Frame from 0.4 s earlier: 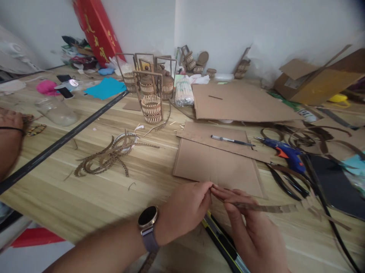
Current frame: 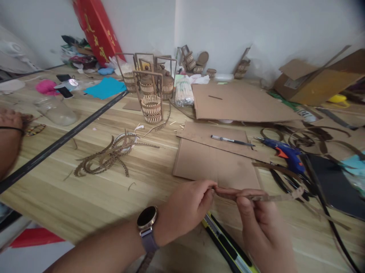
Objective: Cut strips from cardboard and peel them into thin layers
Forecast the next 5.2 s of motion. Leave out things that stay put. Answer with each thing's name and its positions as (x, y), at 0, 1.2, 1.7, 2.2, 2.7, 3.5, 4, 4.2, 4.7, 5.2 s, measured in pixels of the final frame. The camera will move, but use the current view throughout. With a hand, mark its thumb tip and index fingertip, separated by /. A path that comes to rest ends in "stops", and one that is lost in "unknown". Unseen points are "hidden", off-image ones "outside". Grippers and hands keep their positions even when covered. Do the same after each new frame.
corrugated cardboard strip: (237, 196) (235, 191) (231, 183) (184, 146) (171, 162) stops
bunch of curled corrugated strips: (104, 158) (104, 158) (104, 158) (104, 158) (103, 156) (135, 168) (131, 168) stops
short curved corrugated strip: hidden hidden hidden hidden hidden (93, 153) (104, 152) (103, 141) (103, 146) (103, 146)
corrugated cardboard strip: (163, 124) (163, 124) (163, 124) (163, 124) (163, 124) (163, 124) (163, 124) (163, 124) (166, 118) (176, 123)
left hand: (213, 191)/(218, 190) (212, 184)/(213, 189) (217, 197)/(220, 209) (171, 166)/(172, 179) (137, 160)/(128, 148) (141, 144)/(140, 132) (102, 153)/(106, 156) (104, 143)/(105, 143) (165, 130)/(161, 124) (169, 136)/(167, 139)

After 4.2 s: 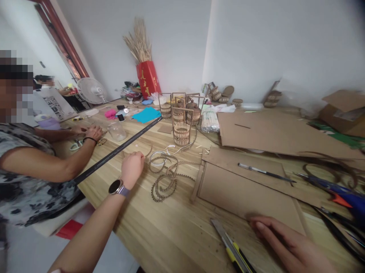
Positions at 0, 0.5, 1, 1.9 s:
corrugated cardboard strip: (190, 145) (194, 142) (205, 149) (242, 217)
left hand: (144, 157)/(143, 157) (191, 152)/(188, 146) (197, 159)/(194, 161) (193, 216)/(187, 223)
right hand: (254, 226)/(248, 224) (254, 225)/(246, 226) (255, 227)/(246, 228) (297, 213)/(287, 209)

